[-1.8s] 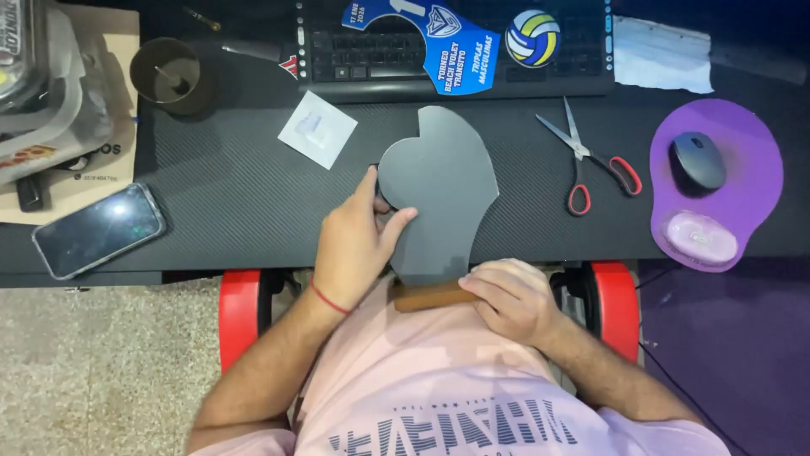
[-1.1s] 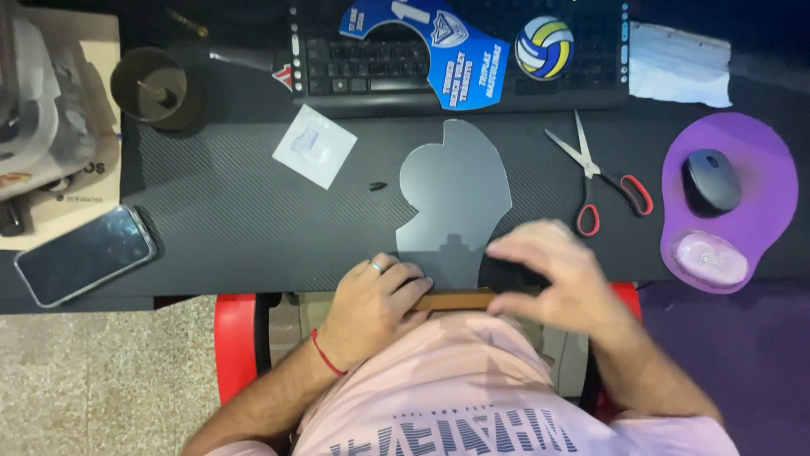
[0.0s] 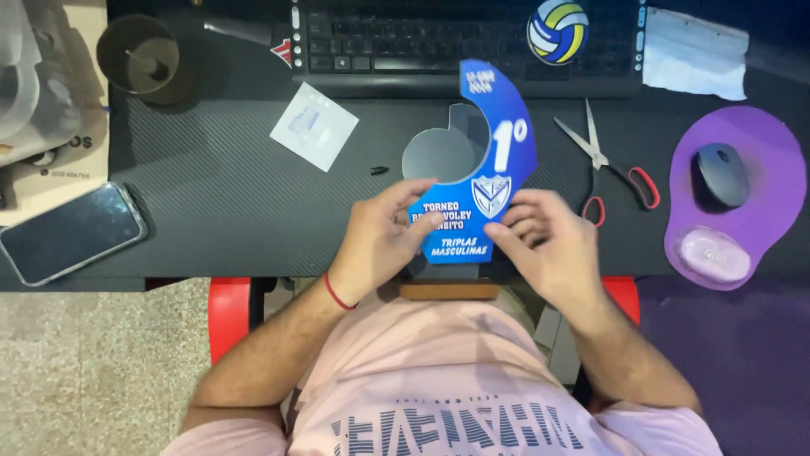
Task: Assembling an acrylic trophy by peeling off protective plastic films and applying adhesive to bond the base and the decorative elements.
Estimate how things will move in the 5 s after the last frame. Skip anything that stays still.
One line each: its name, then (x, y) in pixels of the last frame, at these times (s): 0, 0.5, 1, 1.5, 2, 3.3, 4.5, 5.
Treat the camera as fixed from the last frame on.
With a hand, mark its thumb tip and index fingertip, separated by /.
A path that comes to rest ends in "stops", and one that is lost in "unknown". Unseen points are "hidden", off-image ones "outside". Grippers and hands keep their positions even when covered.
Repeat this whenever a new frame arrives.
gray acrylic trophy body with wooden base: (443, 184) (443, 184) (443, 184) (443, 184) (443, 184) (452, 193) (501, 146) (499, 151)
blue printed curved plaque with white back: (481, 194) (473, 206) (468, 205) (470, 205) (472, 205) (470, 208) (520, 171) (517, 175)
left hand: (438, 217)/(435, 183) (429, 232)/(423, 207) (419, 239)/(418, 207) (421, 237)/(421, 215) (421, 236)/(420, 216) (442, 306)/(438, 271) (451, 210)/(448, 181) (452, 209)/(447, 191)
right hand: (487, 228)/(510, 201) (474, 302)/(481, 243) (462, 303)/(467, 257) (463, 301)/(467, 257) (463, 302)/(469, 255) (465, 306)/(470, 254) (501, 183)/(504, 165) (507, 177)/(515, 142)

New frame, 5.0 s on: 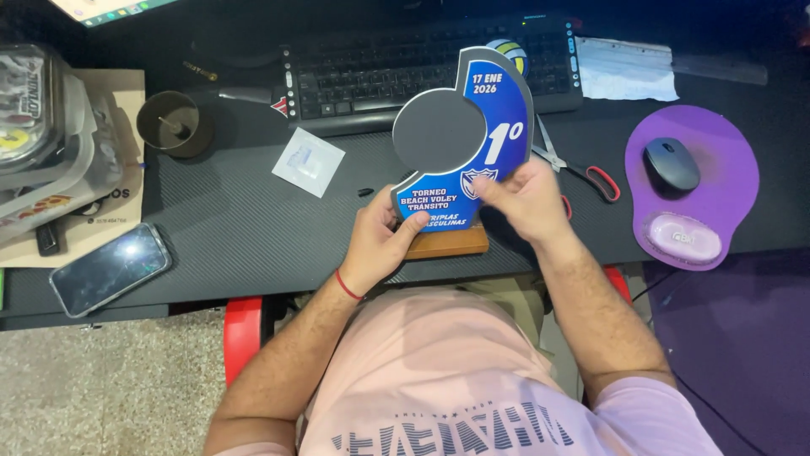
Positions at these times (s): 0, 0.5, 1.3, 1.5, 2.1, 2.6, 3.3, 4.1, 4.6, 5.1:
blue printed curved plaque with white back: (475, 175) (472, 171) (468, 160) stops
left hand: (426, 211)/(421, 197) (424, 211)/(421, 196) (414, 203)/(419, 178) stops
right hand: (469, 179)/(473, 151) (499, 133)/(512, 107) (496, 125)/(504, 98) (495, 124)/(503, 95) (494, 126)/(503, 89) (494, 129)/(504, 88) (493, 129)/(504, 89) (494, 129)/(504, 89) (497, 129)/(505, 87) (541, 109)/(507, 89)

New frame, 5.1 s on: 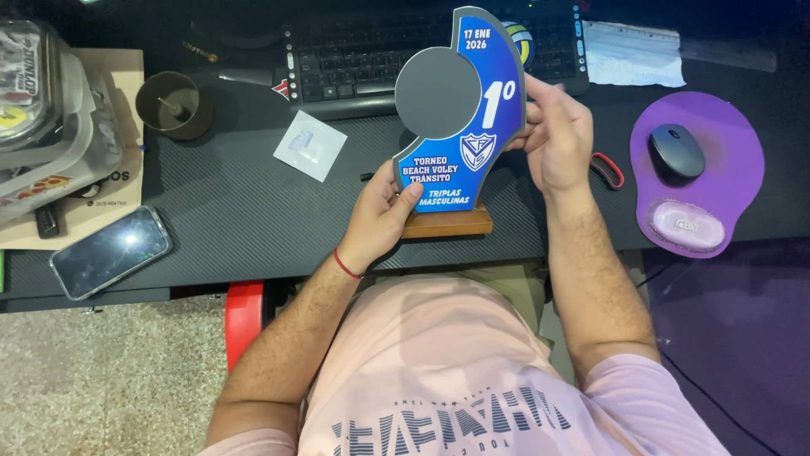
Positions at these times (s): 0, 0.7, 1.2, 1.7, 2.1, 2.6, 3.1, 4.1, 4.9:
gray acrylic trophy body with wooden base: (453, 125) (453, 124) (451, 124) (433, 199) (425, 207) (412, 193) (404, 190) stops
blue printed curved plaque with white back: (472, 143) (472, 143) (472, 142) (460, 216) (449, 223) (455, 207) (420, 202) (419, 218) (421, 222)
small glue tube: hidden hidden hidden hidden hidden hidden hidden (460, 158) (426, 142)
left hand: (418, 186)/(422, 159) (418, 185)/(422, 165) (418, 185)/(422, 162) (416, 257)/(412, 234) (407, 267)/(393, 225) (458, 255)/(441, 223) (433, 241)/(397, 166) (419, 240)/(428, 196) (419, 241)/(421, 185)
right hand: (548, 89)/(513, 69) (506, 115)/(511, 71) (505, 114)/(511, 70) (483, 192)/(487, 164) (473, 200)/(482, 182) (468, 129)/(482, 102) outside (469, 167)/(452, 156) (432, 147)/(431, 139)

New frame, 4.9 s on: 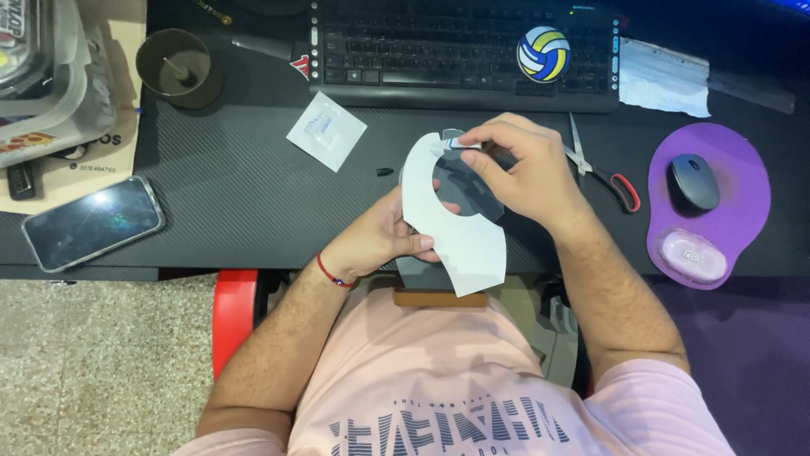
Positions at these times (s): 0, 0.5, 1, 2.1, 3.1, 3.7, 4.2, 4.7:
small glue tube: (458, 143) (458, 142) (457, 145) (444, 199) (502, 252) (510, 281) (549, 234) (597, 28)
right hand: (463, 149)/(463, 141) (469, 138)/(465, 135) (464, 142)/(463, 139) (455, 194)/(453, 193) (516, 255)/(506, 251) (520, 283)/(515, 279) (556, 239)/(559, 226) (588, 48)/(595, 40)

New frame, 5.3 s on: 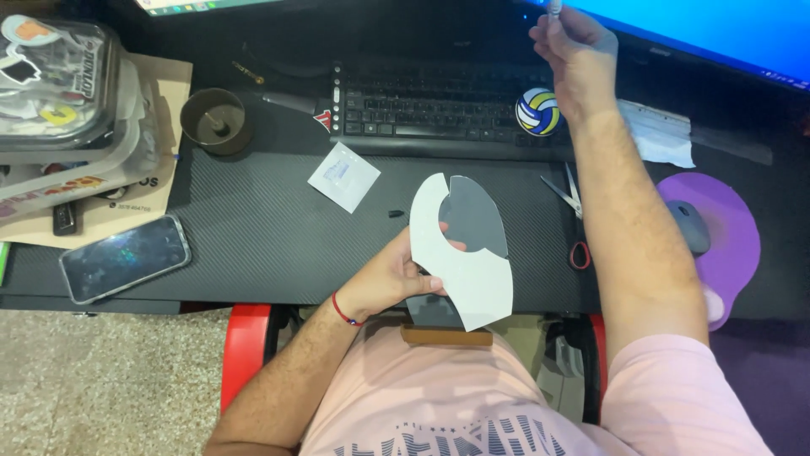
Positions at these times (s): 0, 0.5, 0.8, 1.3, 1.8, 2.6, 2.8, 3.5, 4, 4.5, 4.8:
gray acrylic trophy body with wooden base: (468, 241) (468, 241) (468, 241) (468, 241) (468, 241) (468, 241) (468, 241) (460, 261) (471, 241) (466, 259) (479, 275)
blue printed curved plaque with white back: (447, 260) (447, 259) (448, 259) (447, 258) (444, 254) (483, 233) (479, 247) (523, 210) (517, 239) (517, 269) (506, 286)
small glue tube: (554, 10) (516, 6) (499, 17) (496, 20) (499, 37) (499, 37) (499, 37) hidden hidden hidden hidden
left hand: (442, 284)/(446, 230) (443, 283)/(446, 229) (442, 282)/(447, 229) (442, 281)/(446, 228) (441, 284)/(442, 226) (480, 246)/(468, 210) (470, 258)/(449, 215) (440, 337)/(433, 323) (440, 334)/(437, 318) (441, 355)/(431, 338) (449, 360)/(418, 300)
right hand: (548, 22)/(546, 10) (506, 20)/(511, 15) (489, 33)/(494, 27) (487, 39)/(492, 26) (529, 38)/(544, 15) (527, 286)/(496, 259) (507, 245)/(485, 222) (554, 237)/(565, 192) (558, 239)/(535, 211) (559, 259)/(541, 241) (562, 271)/(521, 258)

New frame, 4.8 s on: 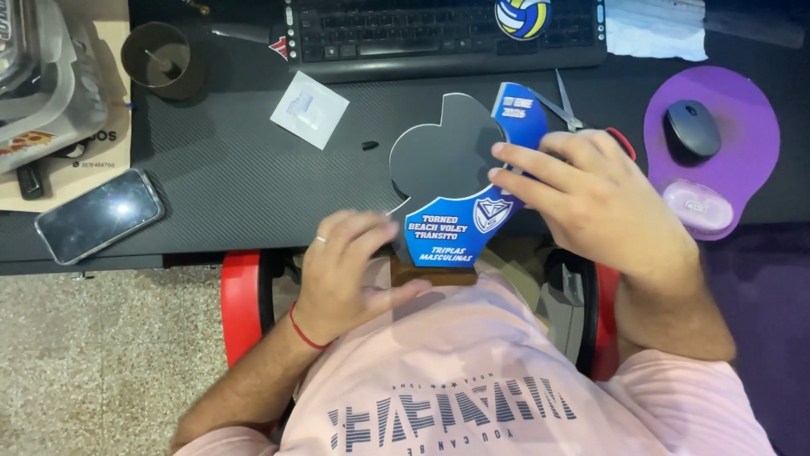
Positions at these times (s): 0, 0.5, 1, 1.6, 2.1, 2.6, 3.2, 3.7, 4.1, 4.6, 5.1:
gray acrylic trophy body with wooden base: (439, 185) (437, 191) (436, 195) (426, 198) stops
blue printed curved plaque with white back: (486, 206) (468, 203) (469, 208) (466, 208) (460, 208) stops
left hand: (430, 287)/(392, 228) (434, 265)/(403, 210) (432, 268)/(416, 214) (392, 226)/(393, 202) (399, 227)/(402, 217) (397, 226)/(402, 218) (397, 226)/(402, 216) (399, 229)/(395, 200) stops
right hand: (547, 184)/(500, 173) (516, 208)/(510, 156) (478, 160)/(517, 127) (479, 152)/(515, 130) (471, 151)/(504, 132) (467, 153)/(500, 134) stops

